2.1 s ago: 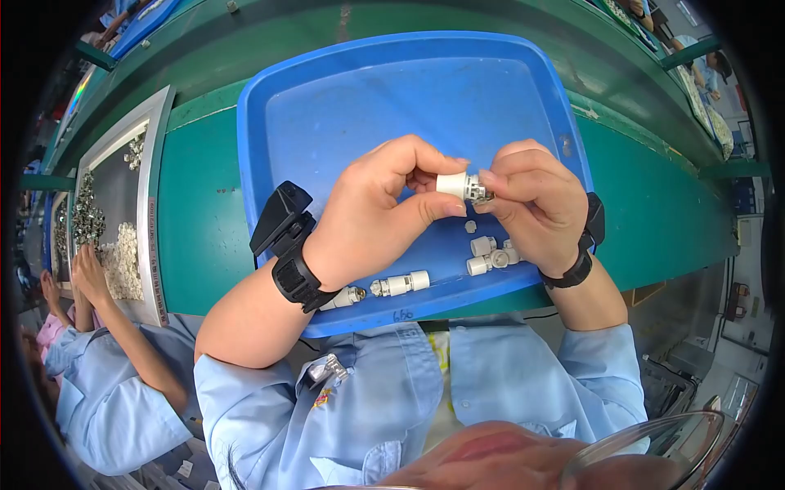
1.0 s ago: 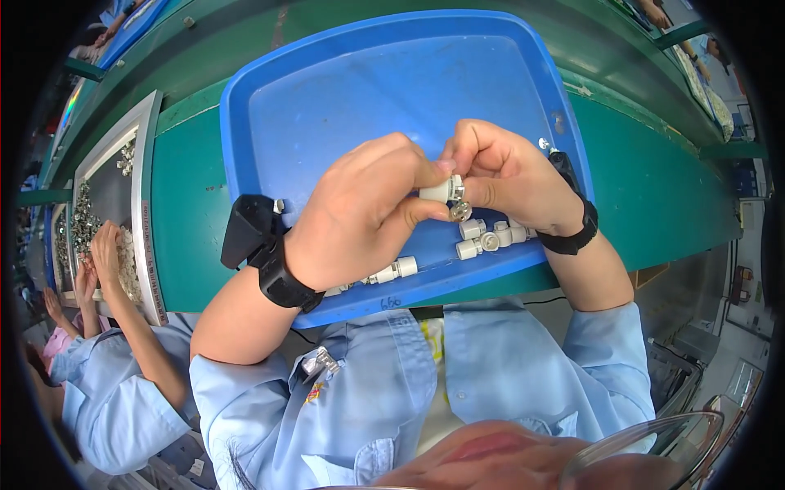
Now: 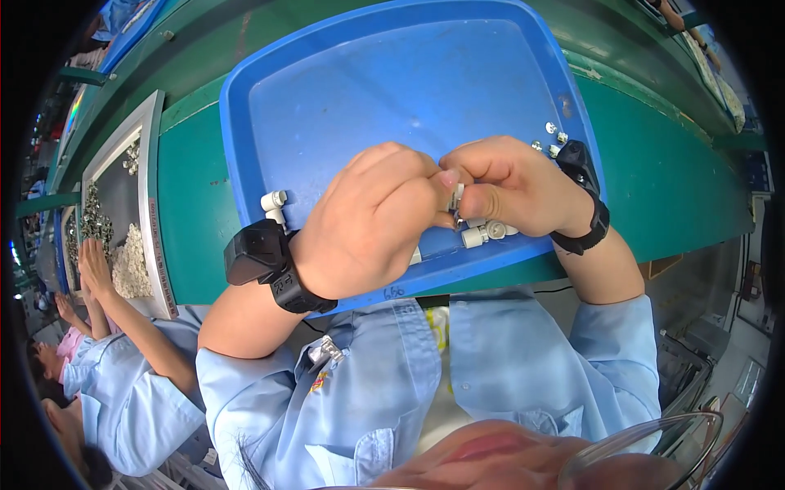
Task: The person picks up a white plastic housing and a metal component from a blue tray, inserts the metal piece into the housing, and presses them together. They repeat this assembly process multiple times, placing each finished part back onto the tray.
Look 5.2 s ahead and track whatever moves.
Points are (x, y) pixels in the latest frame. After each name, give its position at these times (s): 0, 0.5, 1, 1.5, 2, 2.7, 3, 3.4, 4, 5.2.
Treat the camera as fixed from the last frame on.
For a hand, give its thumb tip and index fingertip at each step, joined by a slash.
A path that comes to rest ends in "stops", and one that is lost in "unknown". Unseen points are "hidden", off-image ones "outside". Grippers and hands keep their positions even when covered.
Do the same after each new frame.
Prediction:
white plastic housing: (449, 194) (426, 164) (421, 158) (427, 173) (507, 137) hidden hidden hidden hidden hidden
metal component with round tab: (457, 202) (447, 168) (444, 164) (444, 181) (501, 153) hidden hidden hidden hidden hidden
white plastic housing: (416, 255) (416, 255) (416, 255) (416, 255) (416, 255) (416, 255) (416, 255) (416, 255) (416, 255) (423, 146)
metal component with round tab: hidden hidden hidden hidden hidden hidden hidden (542, 146) (511, 115) (455, 127)
left hand: (442, 215)/(455, 182) (439, 187)/(429, 158) (432, 178)/(432, 138) (437, 195)/(396, 64) (419, 135)/(424, 92) (455, 228)/(457, 179) (451, 230)/(460, 190) (430, 198)/(435, 175) (446, 190)/(448, 164) (433, 136)/(438, 124)
right hand: (466, 208)/(462, 211) (452, 162)/(452, 185) (453, 157)/(453, 175) (441, 195)/(422, 148) (501, 162)/(490, 113) outside outside (559, 154)/(545, 126) (523, 123)/(513, 108) (472, 131)/(460, 114)

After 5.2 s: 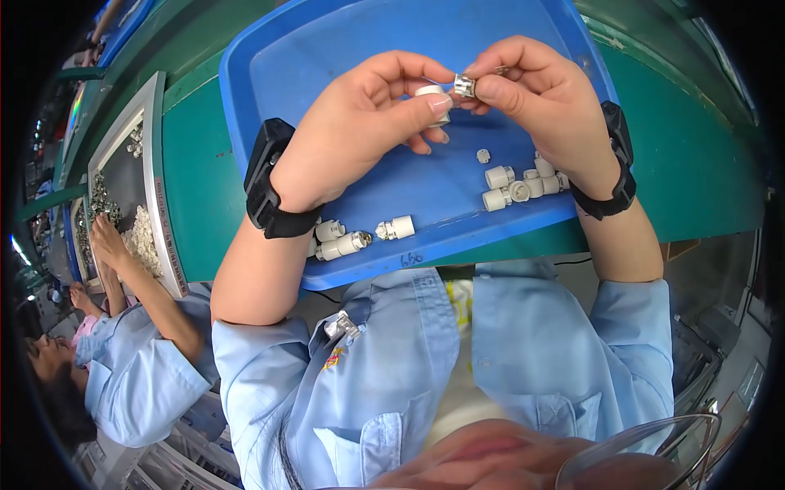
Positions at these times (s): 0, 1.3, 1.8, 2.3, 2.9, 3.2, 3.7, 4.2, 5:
metal component with round tab: (466, 85) (446, 110) (462, 102) (461, 101) (462, 99) (462, 102) (465, 100) (465, 101) (466, 109)
left hand: (442, 93)/(448, 82) (440, 113)/(454, 102) (443, 104)/(451, 93) (410, 56)/(430, 76) (433, 82)/(445, 79) (432, 90)/(443, 80) (438, 95)/(445, 81) (435, 95)/(444, 81) (439, 109)/(443, 86)
right hand: (484, 89)/(470, 72) (463, 112)/(450, 87) (469, 112)/(463, 89) (467, 114)/(467, 87) (475, 107)/(472, 85) (475, 110)/(472, 86) (481, 109)/(474, 88) (481, 108)/(471, 85) (483, 112)/(471, 95)

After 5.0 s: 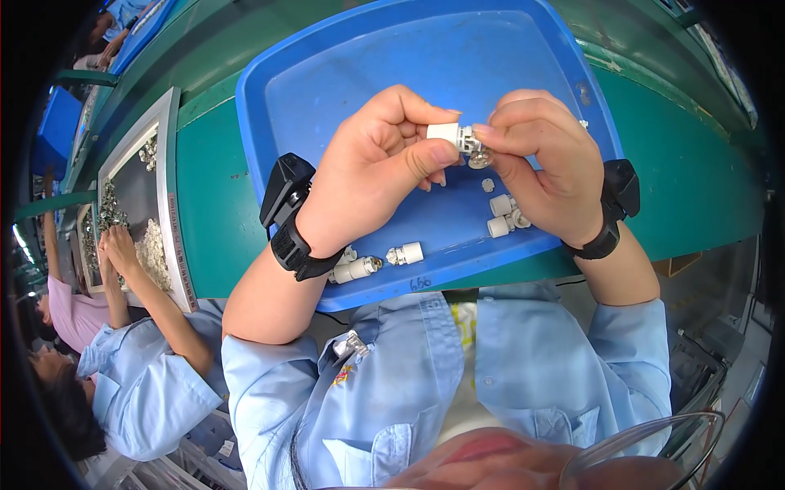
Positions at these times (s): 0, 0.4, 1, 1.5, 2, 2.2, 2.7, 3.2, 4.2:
white plastic housing: (444, 137) (444, 141) (441, 137) (448, 153) (461, 193) (456, 182) (450, 159) (456, 167) (509, 271)
metal component with round tab: (473, 146) (473, 146) (472, 146) (474, 158) (483, 194) (477, 184) (468, 146) (463, 144) (507, 253)
left hand: (449, 147)/(453, 124) (450, 153)/(454, 127) (449, 153)/(452, 123) (454, 169)/(454, 139) (475, 214)/(456, 183) (475, 210)/(455, 178) (457, 188)/(433, 144) (458, 191)/(440, 131) (504, 279)/(509, 254)

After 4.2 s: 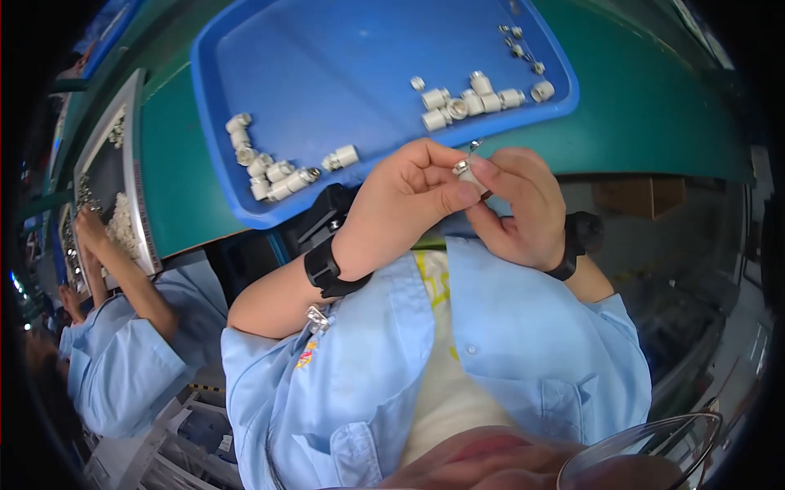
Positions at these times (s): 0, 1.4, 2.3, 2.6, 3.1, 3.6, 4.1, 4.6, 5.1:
white plastic housing: (472, 180) hidden hidden (529, 194) (530, 198) (529, 197) (530, 189) (533, 188) (526, 145)
metal component with round tab: (466, 159) hidden hidden (520, 185) (520, 189) (519, 188) (540, 175) (554, 181) (550, 137)
left hand: (466, 185)/(470, 164) (456, 231)/(456, 224) (467, 225)/(465, 224) stops
right hand: (471, 194)/(476, 161) (514, 201)/(515, 182) (520, 197)/(509, 156) (517, 203)/(520, 169) (511, 211)/(532, 186) (509, 210)/(529, 185) (519, 209)/(539, 157) (513, 211)/(539, 167) (501, 167)/(525, 117)

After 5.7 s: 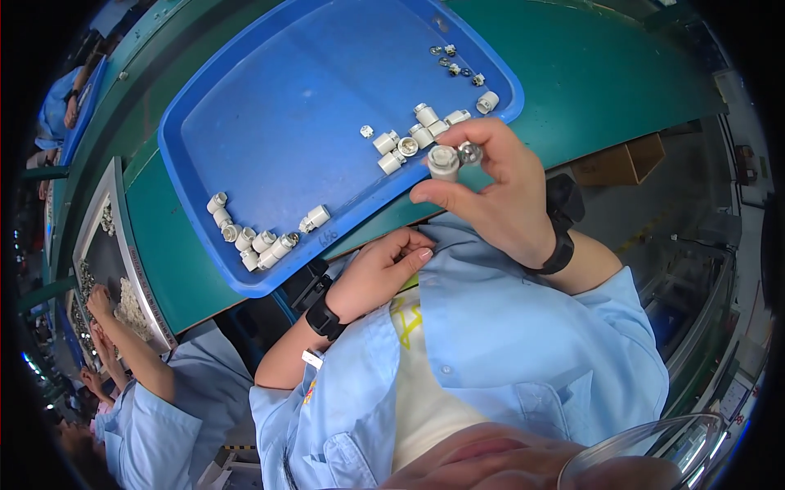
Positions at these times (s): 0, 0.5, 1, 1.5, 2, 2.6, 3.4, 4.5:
white plastic housing: (443, 163) (440, 170) (441, 150) (419, 111) (410, 47) (331, 1) outside hidden
metal component with round tab: (465, 154) (464, 181) (467, 158) (447, 114) (433, 38) outside hidden hidden
white plastic housing: (318, 217) (318, 217) (318, 217) (318, 217) (318, 217) (318, 217) (318, 217) (339, 211)
left hand: (428, 256)/(429, 250) (429, 257)/(429, 252) (428, 256)/(430, 249) (425, 264)/(433, 255) (292, 288)/(310, 270) (277, 125)/(284, 120) (295, 148)/(294, 143) (335, 231)/(331, 209)
right hand: (422, 195)/(439, 141) (417, 190)/(439, 150) (419, 174)/(436, 133) (402, 128)/(411, 90) (365, 78)/(380, 53) (314, 11)/outside outside (388, 136)/(377, 120)

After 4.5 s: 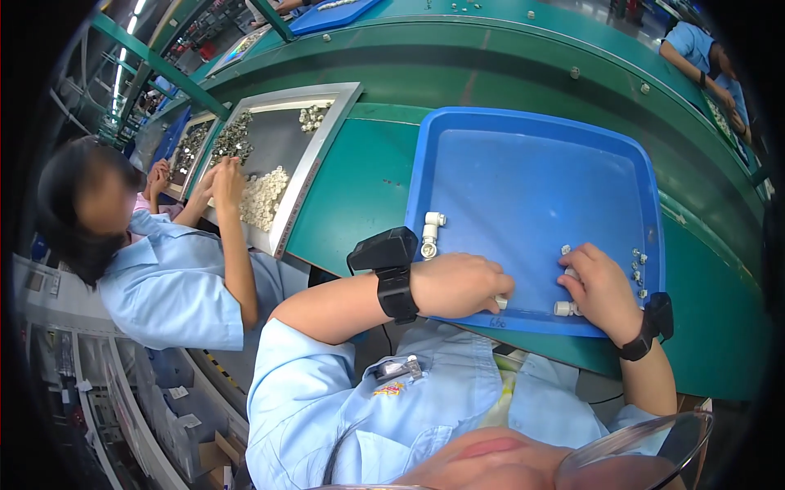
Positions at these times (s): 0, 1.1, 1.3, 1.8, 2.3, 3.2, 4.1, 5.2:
white plastic housing: (500, 300) (519, 242) (518, 244) (511, 233) (561, 233) (567, 243) (558, 213) (555, 214)
metal component with round tab: hidden hidden hidden (636, 253) (624, 220) (588, 234) (583, 228) (579, 224)
left hand: (491, 311)/(499, 295) (511, 257)/(519, 241) (510, 256)/(520, 238) (516, 245)/(519, 229) (567, 251)/(566, 231) (579, 228)/(584, 244) (573, 232)/(581, 222) (576, 233)/(580, 225)
right hand: (566, 282)/(570, 267) (572, 285)/(577, 267) (577, 275)/(582, 258) (643, 258)/(646, 242) (624, 229)/(620, 212) (598, 229)/(582, 217) (595, 237)/(598, 224) (591, 239)/(592, 224)

